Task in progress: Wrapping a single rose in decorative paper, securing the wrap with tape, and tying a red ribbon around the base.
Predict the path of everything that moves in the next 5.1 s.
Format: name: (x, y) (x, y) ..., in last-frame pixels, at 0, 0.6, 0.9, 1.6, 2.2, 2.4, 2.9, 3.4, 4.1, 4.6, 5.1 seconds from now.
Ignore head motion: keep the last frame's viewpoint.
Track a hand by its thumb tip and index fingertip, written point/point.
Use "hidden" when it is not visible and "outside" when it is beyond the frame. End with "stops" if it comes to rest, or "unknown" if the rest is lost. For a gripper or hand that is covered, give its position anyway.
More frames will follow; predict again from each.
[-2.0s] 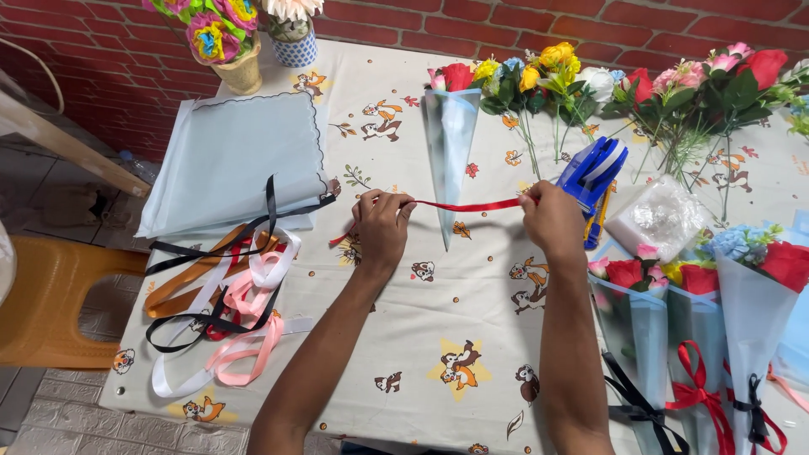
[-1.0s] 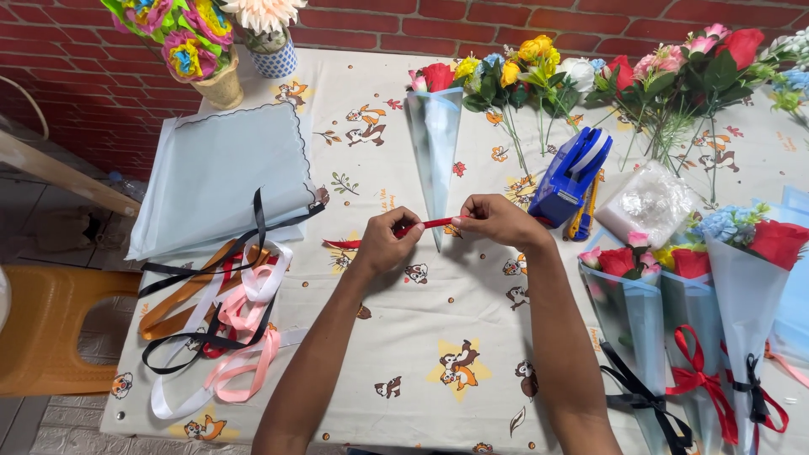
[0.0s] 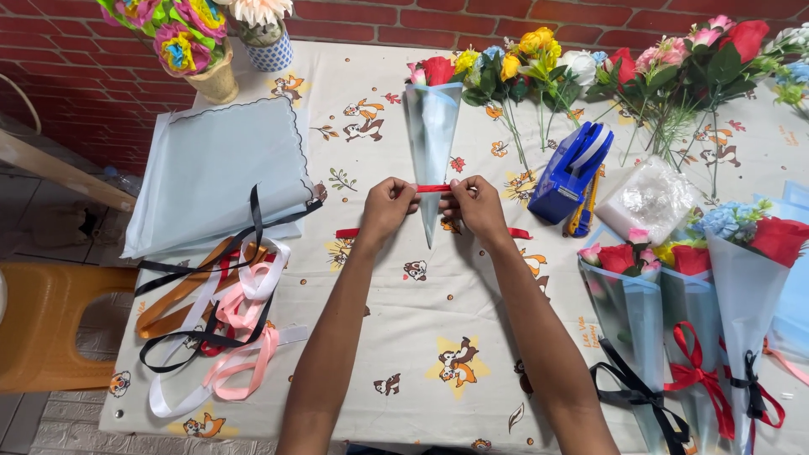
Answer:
red satin ribbon: (432, 188) (430, 185) (434, 189) (440, 187) (435, 184) (434, 185) (437, 195) (445, 207) (456, 192) stops
rose wrapped in blue paper cone: (431, 133) (432, 133) (434, 136) (435, 136) (433, 133) (432, 134) (430, 137) (432, 140) (433, 146) stops
left hand: (416, 188)/(418, 191) (412, 186)/(412, 183) (417, 194)/(417, 185) (439, 193)/(429, 181) (434, 198)/(432, 188) (435, 199)/(431, 187) (451, 199)/(445, 199) (441, 212)/(433, 205) (445, 225)/(434, 208) (448, 229)/(435, 212) (450, 248)/(437, 227)
right hand: (452, 181)/(453, 189) (453, 184)/(452, 188) (445, 190)/(442, 195) (443, 185)/(430, 196) (439, 184)/(424, 194) (442, 190)/(444, 205) (447, 195)/(453, 204) (454, 210)/(462, 221) (476, 185)/(480, 192) (473, 172)/(475, 181) (469, 172)/(469, 180)

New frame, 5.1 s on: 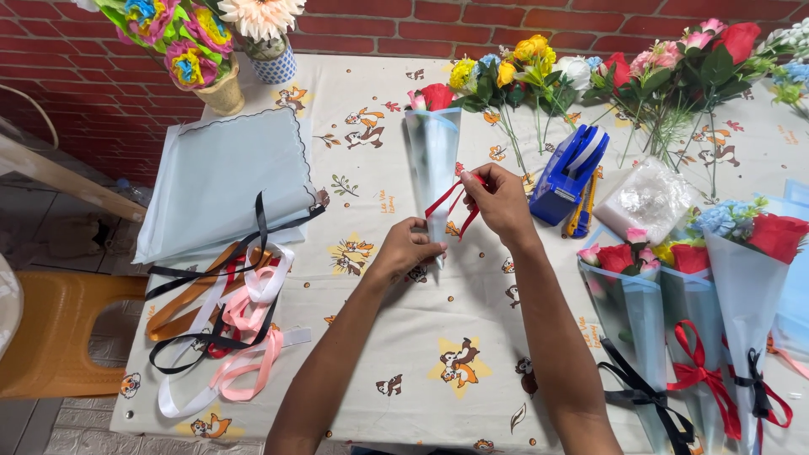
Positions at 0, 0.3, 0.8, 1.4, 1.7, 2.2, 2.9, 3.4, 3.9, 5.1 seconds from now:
red satin ribbon: (449, 193) (452, 197) (454, 205) (440, 195) (437, 191) (456, 181) (441, 166) (456, 153) (458, 156) (452, 145)
left hand: (448, 249)/(435, 230) (448, 259)/(439, 240) (445, 201)/(446, 181) (438, 200)/(437, 194) (430, 198)/(430, 189) (435, 178)/(439, 175) (445, 163)/(447, 157) (452, 156)/(452, 157) (454, 163)/(452, 149) (447, 159)/(445, 152)
right hand: (464, 175)/(465, 183) (466, 175)/(463, 181) (453, 189)/(447, 193) (446, 198)/(445, 199) (453, 195)/(456, 202) (470, 174)/(457, 179) (458, 161)/(462, 176) (449, 168)/(455, 161) (457, 170)/(456, 165) (452, 155)/(469, 142)

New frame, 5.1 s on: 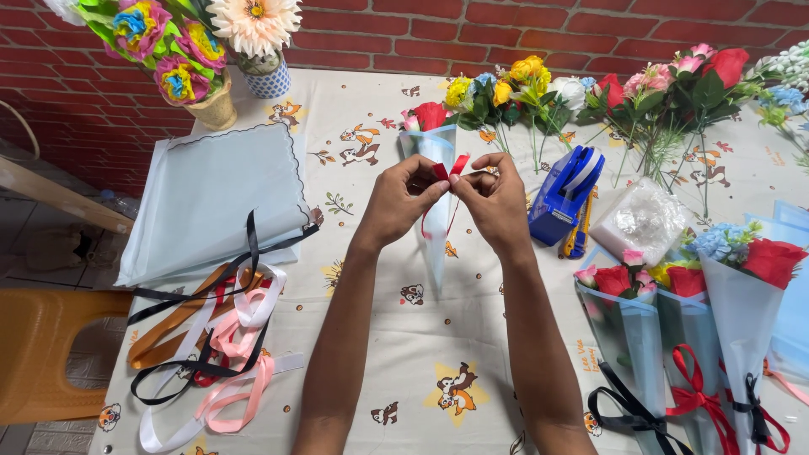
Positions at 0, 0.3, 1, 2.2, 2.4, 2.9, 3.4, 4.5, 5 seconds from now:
red satin ribbon: (453, 171) (443, 177) (445, 194) (432, 228) stops
rose wrapped in blue paper cone: (432, 159) (432, 159) (432, 159) (432, 159) (432, 159) (432, 159) (432, 159) (435, 178) (433, 178)
left hand: (447, 186)/(445, 177) (447, 189)/(447, 178) (443, 187)/(441, 178) (356, 219)/(355, 213) (367, 215)/(351, 196) (420, 231)/(416, 221) (419, 231)/(420, 229) (415, 233)/(412, 231) (405, 235)/(401, 234)
right hand: (452, 181)/(469, 168) (453, 181)/(450, 172) (454, 199)/(450, 191) (504, 227)/(506, 226) (503, 217)/(504, 200) (450, 248)/(450, 234) (449, 239)/(447, 230) (477, 244)/(464, 233) (473, 245)/(460, 239)

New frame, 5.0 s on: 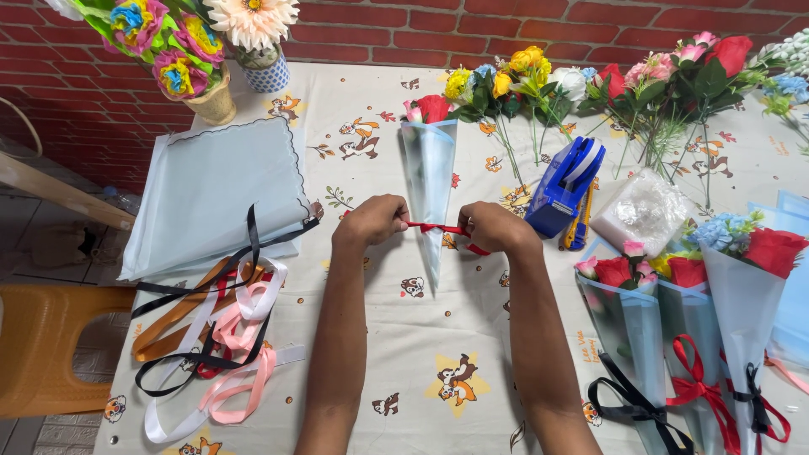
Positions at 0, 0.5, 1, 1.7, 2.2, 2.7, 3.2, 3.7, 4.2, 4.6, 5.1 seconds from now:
red satin ribbon: (431, 227) (429, 225) (431, 224) (432, 224) (423, 215) (426, 216) (423, 209) (425, 218) (430, 215) stops
rose wrapped in blue paper cone: (430, 169) (429, 169) (429, 170) (430, 168) (429, 162) (422, 160) (408, 153) (424, 158) stops
left hand: (405, 229)/(401, 227) (407, 224)/(406, 228) (413, 221)/(411, 221) (413, 220)/(408, 226) (413, 204)/(400, 209) (417, 203)/(409, 209) (419, 203)/(411, 208) (423, 206)/(421, 211) (426, 216)/(428, 215) (427, 215)/(429, 210) (429, 215)/(431, 209)
right hand: (472, 238)/(460, 232) (454, 223)/(459, 232) (447, 230)/(451, 231) (452, 227)/(462, 236) (444, 222)/(453, 234) (442, 218)/(450, 225) (435, 208)/(446, 217) (433, 219)/(433, 224) (437, 224)/(433, 224) (438, 220)/(432, 216) (435, 217)/(432, 211)

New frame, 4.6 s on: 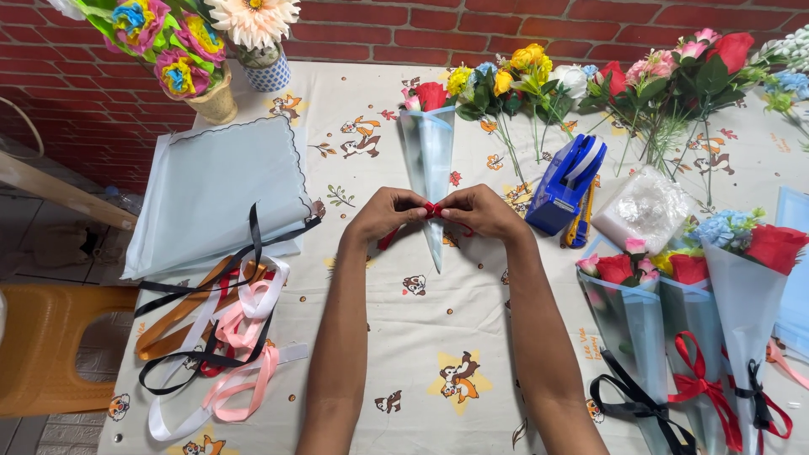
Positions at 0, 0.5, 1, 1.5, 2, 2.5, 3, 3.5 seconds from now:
right hand: (441, 217)/(435, 213) (437, 214)/(434, 208) (441, 216)/(437, 208) (440, 217)/(443, 198) (437, 221)/(436, 209) (440, 211)/(439, 209) (440, 213)/(438, 211) (439, 219)/(436, 215)

